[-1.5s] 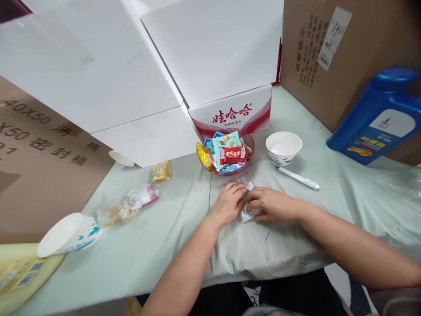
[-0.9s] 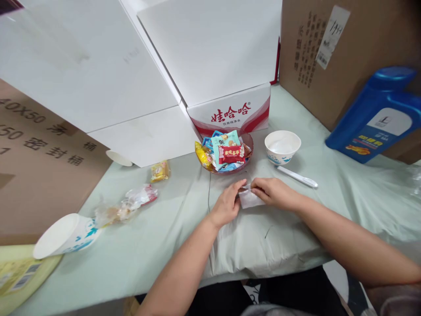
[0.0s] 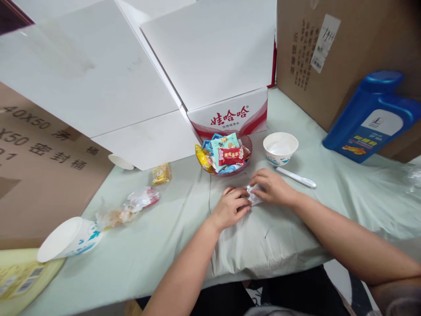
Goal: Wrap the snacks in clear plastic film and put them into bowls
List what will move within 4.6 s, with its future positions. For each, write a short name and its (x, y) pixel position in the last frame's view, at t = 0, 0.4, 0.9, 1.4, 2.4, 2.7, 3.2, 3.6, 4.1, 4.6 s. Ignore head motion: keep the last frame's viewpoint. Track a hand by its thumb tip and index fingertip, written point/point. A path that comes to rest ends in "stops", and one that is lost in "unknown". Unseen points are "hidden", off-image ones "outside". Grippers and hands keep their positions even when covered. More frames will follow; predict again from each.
clear plastic film: (253, 195) (248, 194) (268, 155) (274, 149) (284, 141) stops
clear plastic film: (161, 174) (161, 174) (161, 174) (161, 174) (180, 174) (234, 206) (239, 198) (242, 195) (231, 197) (244, 210)
yellow snack packet: (161, 175) (161, 175) (161, 175) (161, 175) (181, 174) (233, 207) (239, 199) (242, 196) (233, 199) (236, 204)
white utility knife: (297, 177) (297, 177) (297, 177) (297, 177) (305, 180) (294, 180) (291, 180) (288, 181) (283, 176) (283, 176)
left hand: (249, 207)/(253, 206) (239, 197)/(239, 191) (256, 163)/(264, 162) (297, 153)/(283, 151) (181, 180)/(178, 174) (227, 217)/(232, 201) (222, 187)/(224, 185) (233, 197)/(233, 194) (203, 188)/(209, 187) (220, 199)/(224, 201)
right hand: (252, 190)/(250, 186) (253, 200)/(251, 198) (256, 185)/(257, 186) (258, 186)/(254, 181) (273, 172)/(276, 165) (272, 175)/(270, 173) (252, 186)/(248, 182) (269, 181)/(267, 181) (257, 181)/(252, 182) (253, 191)/(252, 193)

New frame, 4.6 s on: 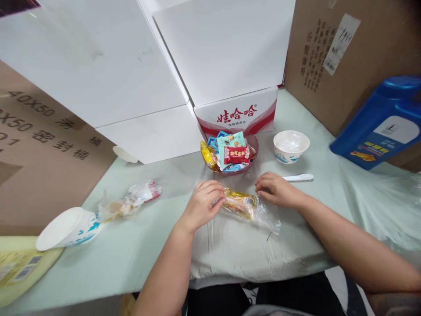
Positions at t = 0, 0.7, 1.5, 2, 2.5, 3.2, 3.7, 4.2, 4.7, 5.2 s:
clear plastic film: (249, 211) (240, 221) (240, 222) (240, 222) (237, 211) (238, 208) (245, 219) (247, 209) (239, 204) (237, 203)
yellow snack packet: (239, 204) (243, 207) (248, 196) (251, 141) stops
left hand: (224, 198)/(227, 200) (238, 214)/(243, 195) (234, 202)/(239, 196) (239, 210)/(239, 200) (224, 199)/(220, 183) (223, 243)/(223, 235) (230, 226)/(233, 221) (222, 206)/(220, 198) (208, 191)/(208, 194) (202, 189)/(198, 191)
right hand: (258, 192)/(256, 194) (256, 194)/(251, 191) (253, 199)/(247, 189) (254, 140)/(260, 124) (252, 207)/(247, 180) (272, 220)/(270, 223) (284, 236)/(277, 219) (268, 193)/(261, 191) (267, 187)/(260, 187) (267, 187)/(260, 187)

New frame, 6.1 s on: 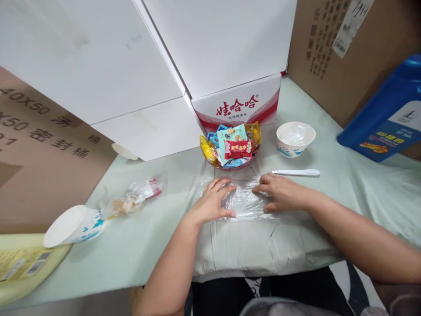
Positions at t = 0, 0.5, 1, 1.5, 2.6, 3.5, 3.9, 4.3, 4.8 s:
clear plastic film: (243, 200) (236, 195) (242, 193) (244, 196) (277, 227) (258, 192) (258, 197) (251, 193) (252, 195)
left hand: (233, 216)/(235, 189) (200, 189)/(200, 187) (212, 212)/(213, 212) (212, 191)/(211, 194) (249, 213)/(260, 203) (249, 213)/(259, 209) (241, 199)/(248, 195) (232, 191)/(233, 182) (237, 208)/(255, 207)
right hand: (266, 208)/(254, 192) (265, 200)/(258, 191) (283, 208)/(280, 210) (272, 189)/(271, 188) (297, 241)/(279, 241) (258, 182)/(251, 170) (257, 182)/(251, 169) (271, 225)/(259, 213) (266, 211)/(260, 216)

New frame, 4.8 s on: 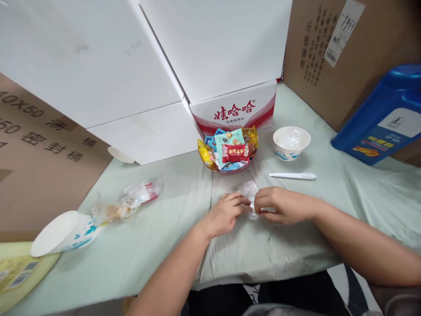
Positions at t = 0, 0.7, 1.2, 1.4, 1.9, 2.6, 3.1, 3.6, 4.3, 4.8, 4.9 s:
clear plastic film: (250, 198) (251, 201) (251, 202) (251, 202) (282, 135) (290, 140) stops
clear plastic film: (142, 193) (142, 193) (142, 193) (142, 193) (142, 193) (142, 193) (150, 193) (246, 201) (248, 199) (240, 190) (240, 188)
red and white snack packet: (148, 191) (148, 191) (148, 191) (148, 191) (148, 191) (148, 191) (191, 197) (247, 204) (249, 204) (236, 195) (236, 195)
white utility knife: (293, 176) (293, 176) (293, 176) (293, 176) (293, 176) (293, 176) (291, 177) (264, 176) (276, 188) (285, 189) (287, 189)
left hand: (235, 212)/(253, 210) (243, 210)/(251, 206) (246, 216)/(252, 213) (244, 210)/(248, 211) (239, 202)/(244, 202) (240, 201)/(243, 200) (154, 194)/(151, 185) (234, 210)/(245, 210) (241, 215)/(237, 183) (219, 196)/(223, 186) (214, 195)/(215, 180)
right hand: (264, 214)/(258, 219) (251, 193)/(250, 192) (255, 200)/(251, 197) (255, 208)/(250, 209) (287, 134)/(285, 132) (288, 144)/(289, 145) (299, 183)/(293, 181) (270, 175)/(261, 173) (270, 183)/(268, 177) (268, 182)/(262, 180) (271, 182)/(265, 179)

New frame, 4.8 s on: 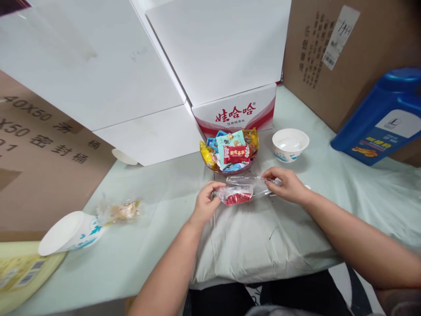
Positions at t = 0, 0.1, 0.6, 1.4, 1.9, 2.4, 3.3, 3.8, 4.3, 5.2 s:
clear plastic film: (241, 190) (241, 189) (232, 198) (240, 213) (237, 212) (227, 199) (234, 218) (239, 209) (242, 205) (237, 204)
red and white snack packet: (237, 196) (237, 196) (226, 196) (235, 217) (236, 219) (203, 146) (210, 143) stops
white utility knife: (286, 189) (288, 189) (304, 190) stops
left hand: (221, 197)/(224, 187) (216, 195)/(217, 181) (209, 196)/(211, 195) (232, 224)/(235, 222) (235, 220)/(231, 208) (200, 139)/(188, 138) (197, 283)/(223, 226) (212, 218)/(211, 225) (214, 213)/(210, 223) (198, 206)/(194, 201)
right hand: (269, 182)/(263, 181) (272, 182)/(266, 179) (256, 206)/(249, 202) (257, 187)/(258, 185) (263, 221)/(254, 213) (264, 222)/(254, 210) (264, 207)/(259, 205) (263, 193)/(263, 197) (261, 180)/(265, 183) (266, 181)/(269, 183)

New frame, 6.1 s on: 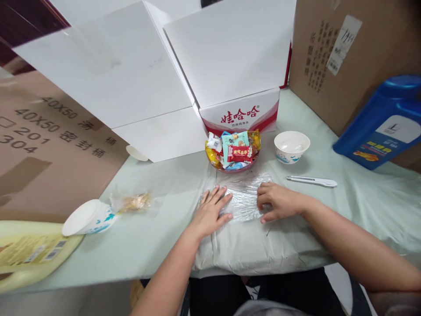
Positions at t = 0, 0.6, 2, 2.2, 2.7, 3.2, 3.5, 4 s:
clear plastic film: (238, 199) (235, 198) (268, 217) (257, 209) (256, 202) (252, 199) (249, 198) (250, 195)
left hand: (231, 215)/(231, 196) (202, 226)/(206, 229) (257, 241)/(262, 212) (262, 259)/(270, 224) (262, 253)/(267, 218) (256, 243)/(260, 213) (244, 227)/(252, 211) (247, 233)/(254, 209)
right hand: (262, 226)/(262, 214) (276, 209)/(276, 213) (283, 228)/(275, 227) (278, 192)/(258, 202) (261, 177)/(255, 169) (251, 202)/(243, 197) (253, 205)/(242, 196) (252, 218)/(242, 196)

